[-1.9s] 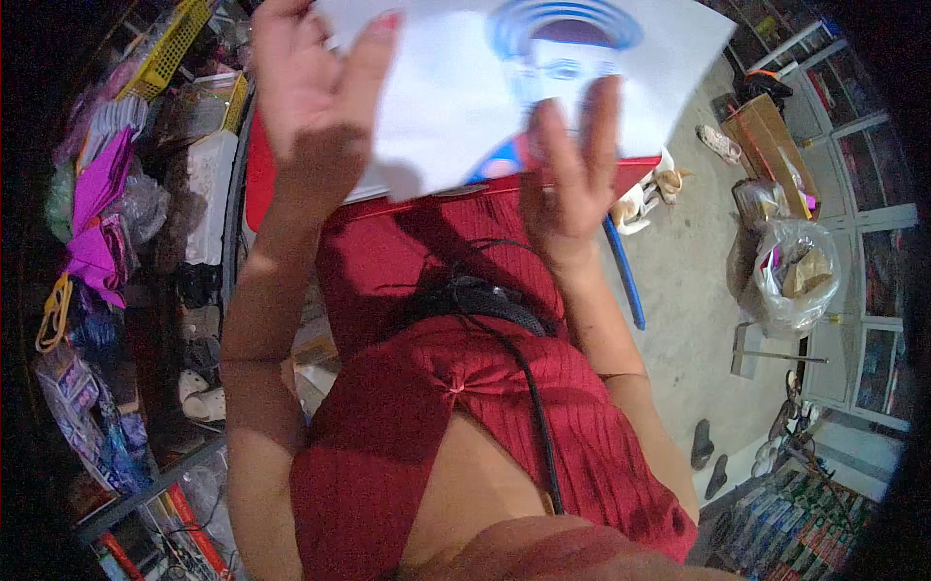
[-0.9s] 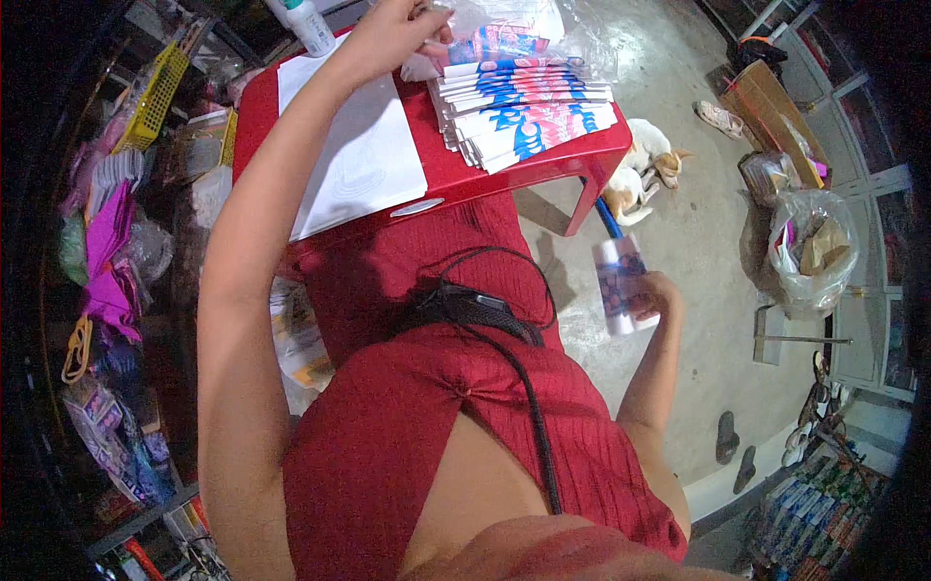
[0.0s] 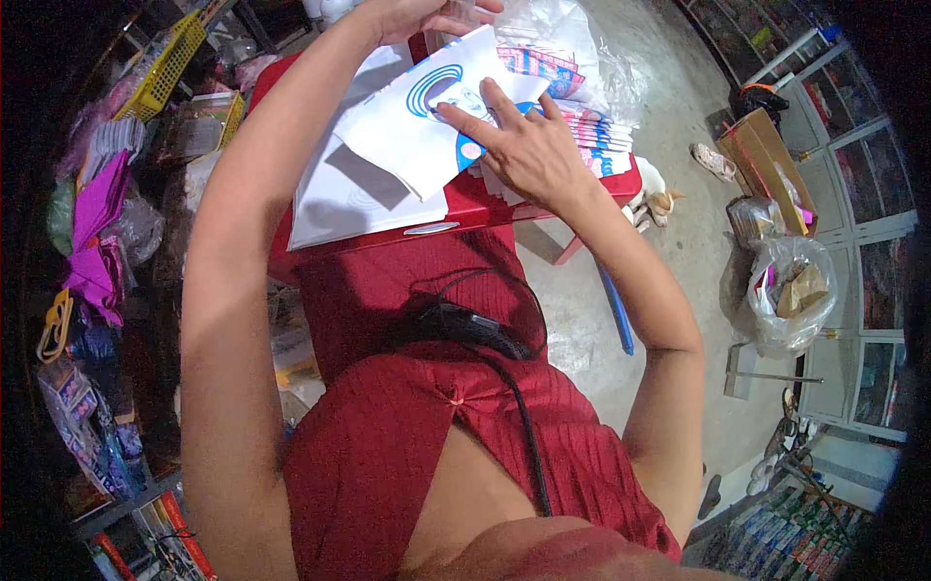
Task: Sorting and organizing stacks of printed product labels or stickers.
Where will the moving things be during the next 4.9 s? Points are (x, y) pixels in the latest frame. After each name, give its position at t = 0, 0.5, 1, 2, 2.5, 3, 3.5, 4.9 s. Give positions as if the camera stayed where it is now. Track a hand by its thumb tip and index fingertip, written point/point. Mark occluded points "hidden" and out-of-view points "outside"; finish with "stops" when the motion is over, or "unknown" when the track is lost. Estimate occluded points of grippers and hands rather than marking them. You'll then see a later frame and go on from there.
folded white paper with blue printed figure: (433, 113) (487, 135) (520, 101) (523, 112) (530, 95) (521, 122) hidden hidden
clear plastic bag of printed papers: (553, 51) (524, 49) (524, 46) (532, 35) (536, 32) (508, 45) stops
white bottle with green cap: (337, 7) (337, 7) (337, 7) (337, 7) (337, 7) (337, 7) (337, 7) (368, 22)
left hand: outside outside outside outside outside (364, 17)/(366, 24) (332, 93)/(310, 77) (338, 85)/(303, 69)
right hand: (485, 141)/(445, 105) (550, 132)/(515, 108) (582, 106)/(565, 87) (580, 117)/(589, 113) (590, 110)/(591, 104) (594, 120)/(595, 112) (370, 36)/(388, 20) (356, 41)/(380, 17)

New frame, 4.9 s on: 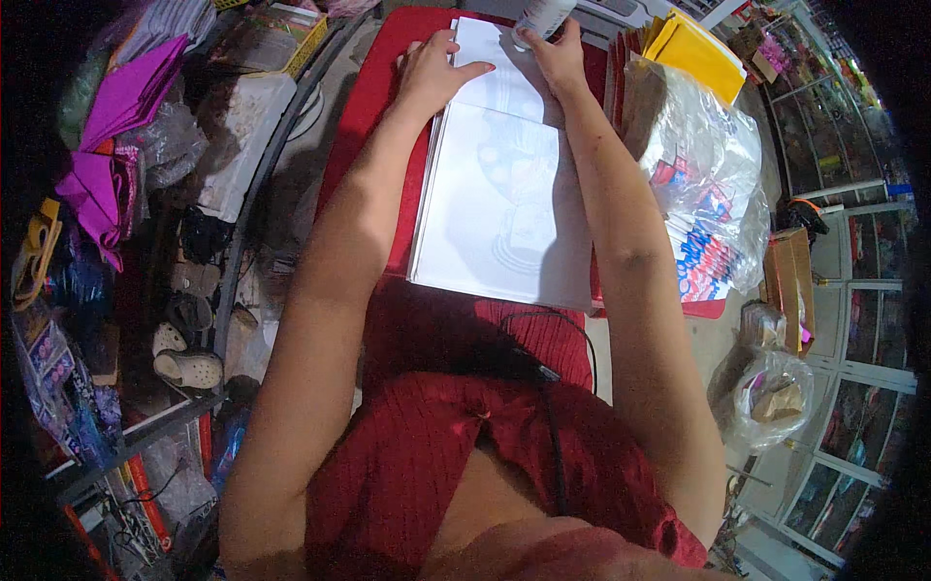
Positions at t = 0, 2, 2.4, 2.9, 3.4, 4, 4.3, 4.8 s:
white paper sheet with blue and pink printed figure: (495, 174) (495, 174) (516, 163) (519, 167) (511, 211) (513, 228) (514, 249) (511, 257)
left hand: (489, 73)/(449, 31) (471, 75)/(489, 70) (479, 62)/(479, 37) (495, 76)/(472, 20) (489, 123)/(477, 55) (493, 165)/(541, 138) (507, 185)/(557, 178) (515, 239)/(526, 198)
right hand: (519, 31)/(550, 18) (522, 26)/(551, 12) outside/(574, 15) (550, 67)/(564, 25) (568, 95)/(563, 79) (593, 90)/(599, 82) (589, 62)/(590, 66) (599, 136)/(596, 121)

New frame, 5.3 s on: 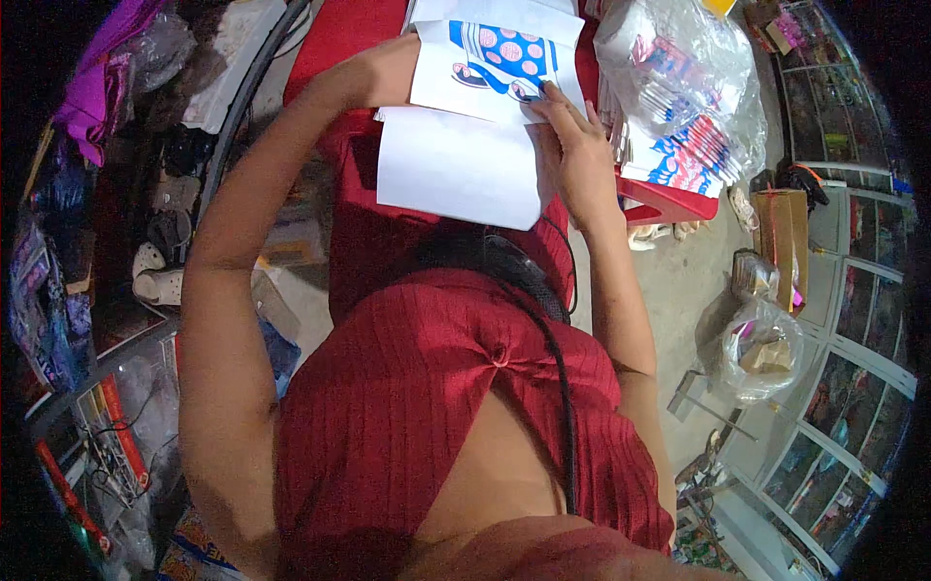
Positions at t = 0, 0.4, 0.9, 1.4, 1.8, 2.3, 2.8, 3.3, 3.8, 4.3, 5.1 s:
left hand: (437, 103)/(455, 64) (405, 60)/(409, 45) (426, 69)/(429, 16) (426, 109)/(427, 28) (427, 111)/(426, 29) (428, 105)/(429, 29) (427, 95)/(430, 29) (422, 100)/(434, 34) (437, 92)/(462, 78) (464, 92)/(484, 53) (454, 109)/(443, 30)
right hand: (542, 122)/(537, 97) (523, 122)/(519, 100) (556, 123)/(542, 99) (558, 118)/(546, 98) (559, 121)/(548, 99) (559, 126)/(548, 104) (561, 127)/(550, 105) (558, 126)/(548, 107) (527, 91)/(526, 81) (514, 92)/(503, 48) (504, 156)/(518, 96)

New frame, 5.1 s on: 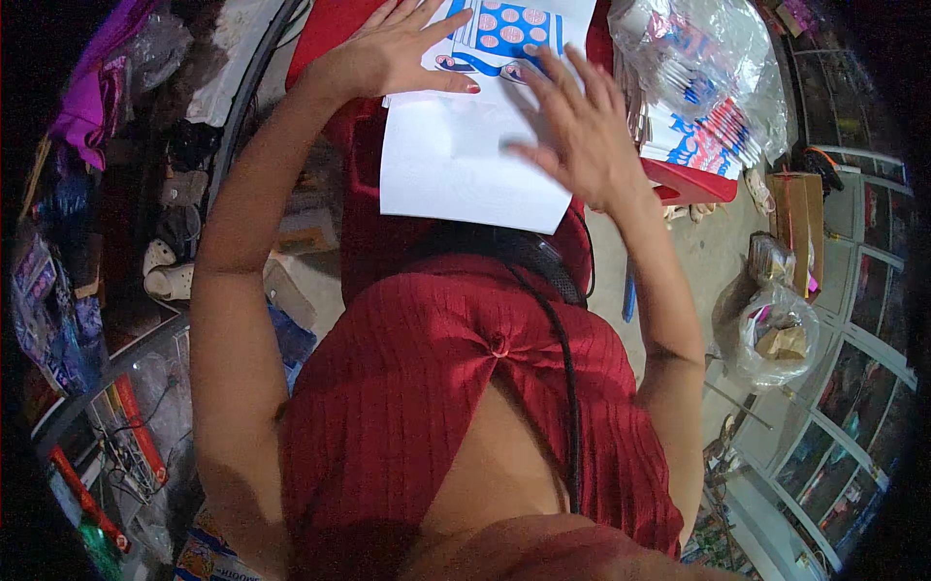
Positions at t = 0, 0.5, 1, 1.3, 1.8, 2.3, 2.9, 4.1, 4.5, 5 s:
white paper sheet with blue and pink printed figure: (480, 113) (484, 111) (490, 72) (491, 63) (505, 73) (506, 70) (506, 71) (509, 38) (506, 40) (499, 43)
left hand: (464, 89)/(449, 9) (467, 86)/(452, 8) (444, 82)/(458, 11) (422, 66)/(443, 12) (495, 88)/(509, 48) (497, 94)/(508, 53) unknown
right hand: (519, 136)/(531, 73) (524, 225)/(520, 201) (551, 52)/(562, 44) (526, 30)/(533, 22) (534, 27)/(541, 22) (540, 25)/(552, 18) (568, 21)/(571, 8) (501, 121)/(502, 81) (506, 130)/(499, 86) (549, 139)/(547, 93)

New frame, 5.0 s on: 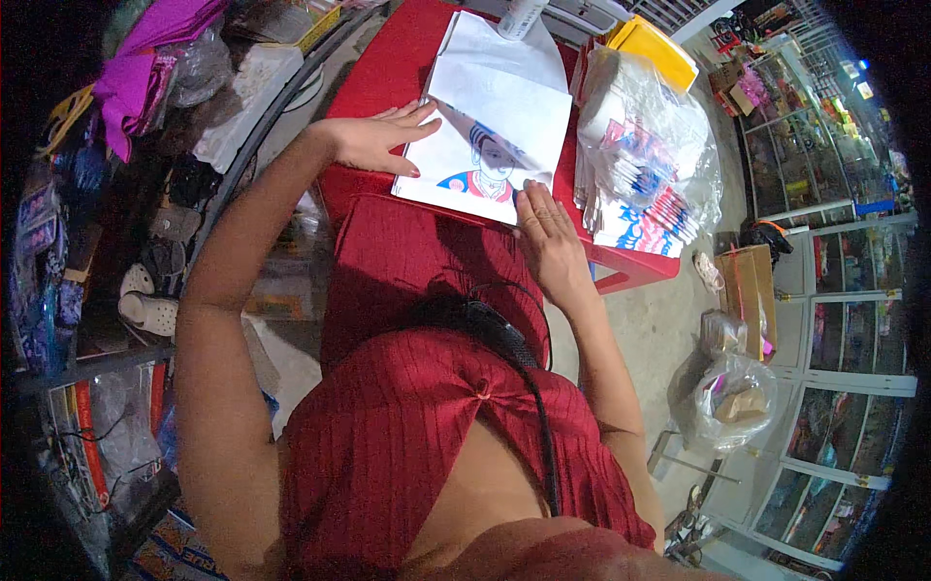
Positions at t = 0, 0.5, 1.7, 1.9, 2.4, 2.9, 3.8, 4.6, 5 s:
white paper sheet with blue and pink printed figure: (487, 145) (489, 150) (483, 153) (478, 150) (469, 158) (477, 171) (523, 249) (584, 98) (627, 102)
left hand: (414, 177)/(436, 120) (472, 163)/(434, 126) (448, 117)/(445, 105) (444, 105)/(445, 103) (415, 118)/(423, 116) (437, 138)/(434, 141) (604, 168)/(612, 155) (615, 101)/(617, 101) (612, 94)/(612, 99)
right hand: (519, 231)/(521, 191) (513, 231)/(514, 192) (506, 211)/(518, 184) (500, 218)/(514, 179) (500, 205)/(504, 170) (518, 212)/(515, 181) (577, 262)/(564, 235) (651, 106)/(628, 95) (667, 109)/(653, 100)

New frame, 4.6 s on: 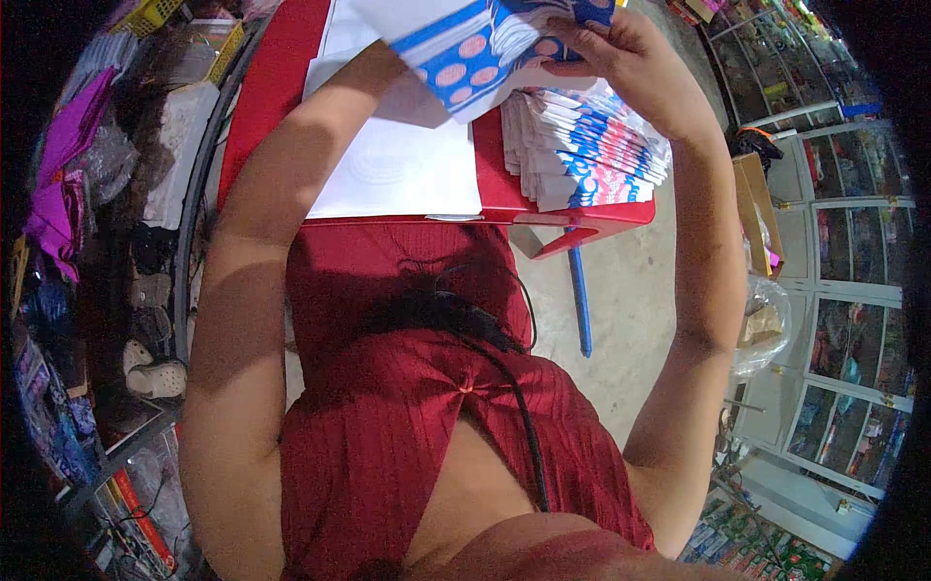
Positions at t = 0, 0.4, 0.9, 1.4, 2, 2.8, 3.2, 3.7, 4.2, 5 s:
white paper sheet with blue and pink printed figure: (473, 51) (540, 36) (570, 39) (564, 35) (546, 129) (560, 126) (573, 126) (574, 146) hidden hidden
clear plastic bag of printed papers: (567, 73) (574, 72) (581, 72) (588, 71) (596, 56) (593, 56) (597, 48) (585, 45) stops
white paper sheet with blue and pink printed figure: (400, 160) (400, 160) (400, 160) (400, 160) (400, 160) (400, 160) (400, 160) (400, 160) (400, 160) (354, 101)
left hand: (527, 39)/(532, 38) (522, 32)/(526, 36) (494, 59)/(501, 54) (497, 81)/(519, 65) (516, 63)/(554, 35) (513, 55)/(558, 40) (533, 50)/(556, 28) (515, 60)/(517, 39) (373, 26)/(351, 9) (377, 24)/outside
right hand: (562, 36)/(532, 30) (592, 33)/(574, 26) (631, 43)/(622, 37) (629, 68)/(629, 37) (614, 154)/(581, 108) (612, 155)/(593, 126) (614, 153)/(605, 127) (623, 152)/(624, 131) outside outside

